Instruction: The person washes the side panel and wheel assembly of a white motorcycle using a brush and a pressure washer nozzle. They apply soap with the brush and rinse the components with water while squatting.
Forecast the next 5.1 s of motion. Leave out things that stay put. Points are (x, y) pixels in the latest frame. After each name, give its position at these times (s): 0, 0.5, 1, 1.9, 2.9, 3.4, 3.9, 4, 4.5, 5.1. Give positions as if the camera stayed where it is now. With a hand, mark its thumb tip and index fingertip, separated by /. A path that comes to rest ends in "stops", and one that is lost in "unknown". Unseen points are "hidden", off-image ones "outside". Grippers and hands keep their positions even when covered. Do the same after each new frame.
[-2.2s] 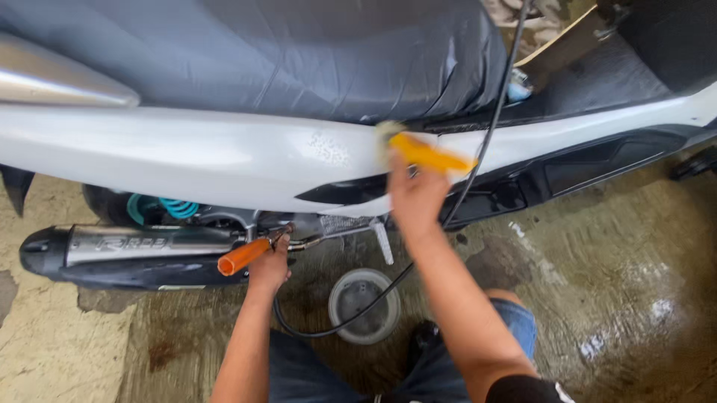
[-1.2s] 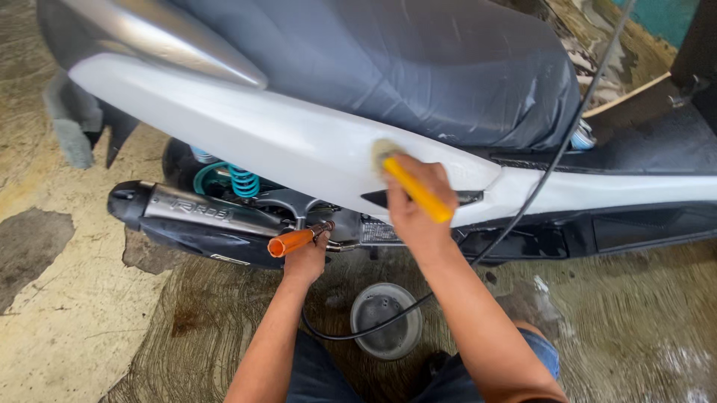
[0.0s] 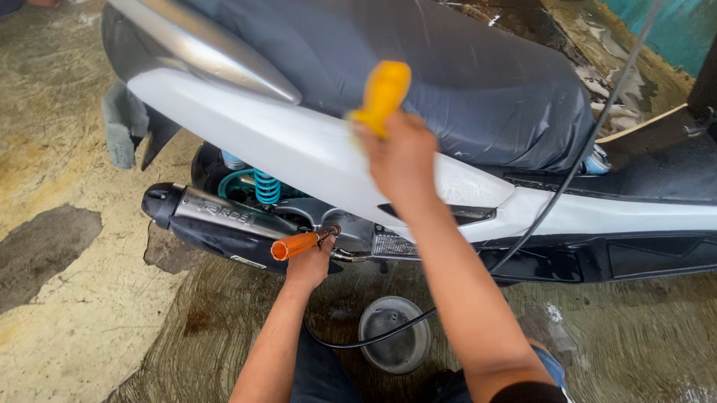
yellow-handled brush: (380, 101) (505, 173) (476, 199) (488, 188) (341, 168) (274, 180) (307, 245) (335, 259) (507, 226) (552, 212)
orange pressure washer nozzle with black hose: (303, 242) (295, 249) (288, 255) (299, 255) (280, 258) (281, 258) (281, 256) (292, 250) (300, 256) (311, 254)
left hand: (331, 239)/(325, 244) (330, 244)/(325, 247) (322, 249)/(320, 255) (333, 250)/(329, 258) (314, 247)/(311, 251) (316, 249)/(313, 252) (322, 247)/(321, 245) (329, 238)/(324, 237) (335, 248)/(329, 258) (345, 246)/(335, 238)
right hand: (349, 128)/(355, 114) (460, 170)/(465, 160) (442, 184)/(454, 172) (460, 178)/(467, 172) (336, 165)/(342, 147) (305, 167)/(296, 142) (328, 221)/(318, 206) (346, 234)/(336, 218) (478, 208)/(490, 198) (532, 207)/(544, 211)

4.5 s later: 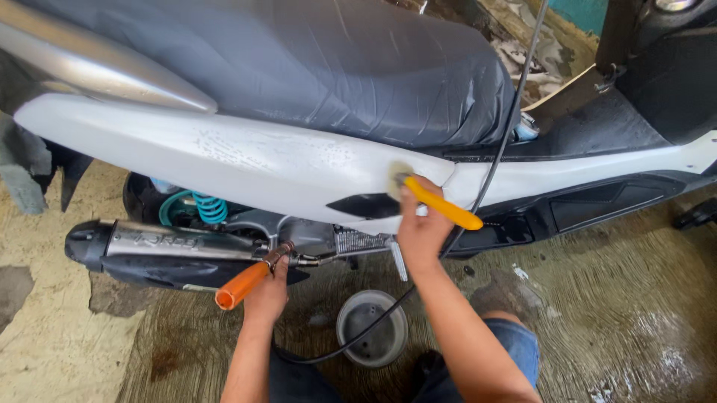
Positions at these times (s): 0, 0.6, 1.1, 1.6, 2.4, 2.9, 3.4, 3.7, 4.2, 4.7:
yellow-handled brush: (435, 201) (475, 178) (471, 213) (417, 253) (360, 278) (386, 264) (331, 283) (348, 270) stops
orange pressure washer nozzle with black hose: (251, 278) (262, 273) (256, 279) (251, 285) (258, 283) (216, 305) outside outside (154, 323) (264, 274)
left hand: (286, 261)/(284, 271) (295, 256)/(285, 250) (292, 256)/(286, 247) (285, 268)/(281, 263) (293, 266)/(286, 262) (260, 266)/(255, 253) (72, 337)/(74, 305) (49, 337)/(57, 295) (207, 295)/(212, 284) (296, 270)/(294, 264)
right hand: (406, 191)/(414, 178) (457, 177)/(468, 179) (448, 199)/(455, 199) (399, 234)/(399, 230) (360, 261)/(352, 247) (369, 248)/(369, 241) (298, 268)/(303, 258) (309, 258)/(317, 239) (328, 264)/(332, 253) (341, 283)/(348, 273)

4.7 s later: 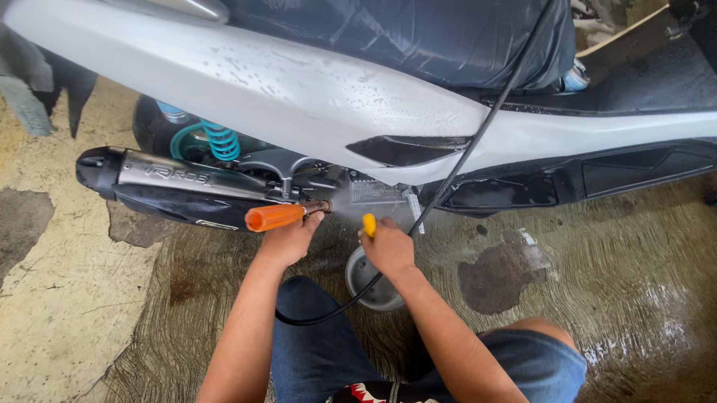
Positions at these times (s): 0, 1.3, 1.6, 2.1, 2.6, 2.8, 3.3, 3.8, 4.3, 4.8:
yellow-handled brush: (369, 225) (380, 263) (385, 253) (390, 254) (355, 254) (346, 251) (320, 245) (296, 248) (335, 246) (363, 234)
orange pressure washer nozzle with black hose: (286, 214) (337, 272) (327, 264) (279, 259) (230, 260) (211, 261) (170, 251) (187, 256) (233, 213) (246, 181)
left hand: (318, 214)/(317, 209) (373, 256)/(365, 240) (362, 246)/(356, 229) (314, 237)/(314, 217) (259, 232)/(259, 212) (240, 230)/(237, 207) (204, 217)/(204, 195) (227, 222)/(228, 202) (270, 182)/(265, 169) (278, 164)/(280, 151)
right hand: (361, 235)/(369, 227) (376, 264)/(382, 262) (383, 256)/(390, 247) (387, 253)/(387, 244) (347, 252)/(356, 240) (336, 249)/(345, 236) (311, 254)/(312, 241) (288, 253)/(291, 241) (343, 234)/(343, 235) (373, 231)/(371, 228)

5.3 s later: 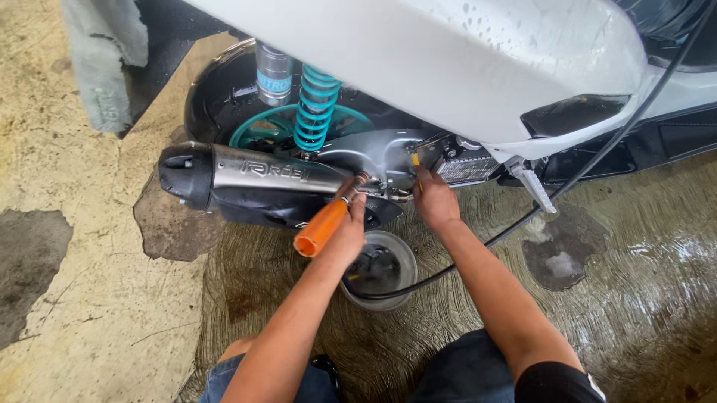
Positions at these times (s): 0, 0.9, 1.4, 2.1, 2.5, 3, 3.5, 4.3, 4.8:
yellow-handled brush: (416, 161) (374, 164) hidden hidden hidden hidden hidden (379, 151) (404, 146)
orange pressure washer nozzle with black hose: (330, 217) (368, 252) (369, 243) (361, 247) (360, 251) (357, 246) (355, 250) (366, 246) (369, 241)
left hand: (363, 195)/(353, 179) (395, 228)/(390, 212) (396, 223)/(392, 207) (389, 223)/(383, 225) (388, 223)/(385, 216) (386, 223)/(382, 222) (385, 224)/(381, 214) (395, 222)/(391, 209) (397, 220)/(389, 201)
right hand: (418, 184)/(419, 168) (396, 191)/(389, 169) (332, 142)/(326, 136) (324, 153)/(322, 155) (326, 152)/(322, 152) (320, 138)/(323, 140) (321, 151)/(323, 154) (377, 144)/(384, 124) (404, 148)/(407, 136)

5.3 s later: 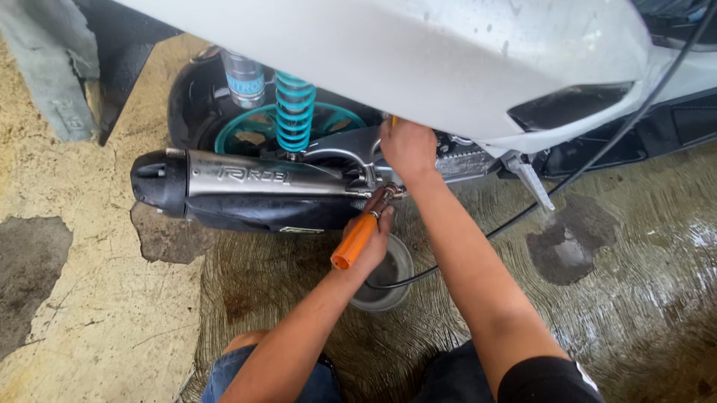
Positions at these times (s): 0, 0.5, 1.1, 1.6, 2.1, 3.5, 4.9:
yellow-handled brush: (393, 121) (345, 147) hidden hidden hidden hidden hidden
orange pressure washer nozzle with black hose: (362, 232) (355, 241) (352, 247) (346, 248) (343, 244) (339, 244) (356, 224)
left hand: (389, 215)/(383, 193) (388, 213)/(384, 195) (384, 225)/(380, 217) (379, 222)/(377, 213) (382, 218)/(377, 210) (385, 212)/(381, 199) (383, 205)/(376, 184)
right hand: (388, 123)/(394, 122) (354, 168)/(353, 146) (326, 139)/(326, 142) (318, 140)/(319, 142) (307, 138)/(308, 138) (316, 133)/(318, 131) (373, 257)/(374, 251)

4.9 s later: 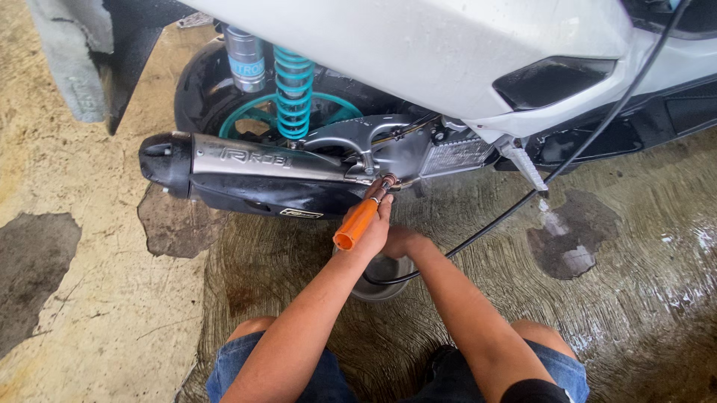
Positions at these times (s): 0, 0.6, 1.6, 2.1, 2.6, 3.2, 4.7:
yellow-handled brush: hidden (424, 168) hidden hidden (335, 126) (340, 118) (387, 100)
orange pressure washer nozzle with black hose: (363, 215) (365, 212) (353, 221) (355, 226) (358, 230) (364, 219) (354, 214)
right hand: (378, 252)/(378, 247) (429, 174)/(425, 162) (334, 126)/(333, 125) (346, 128)/(343, 128) (338, 130)/(338, 125) (338, 127)/(334, 113) (382, 98)/(390, 95)

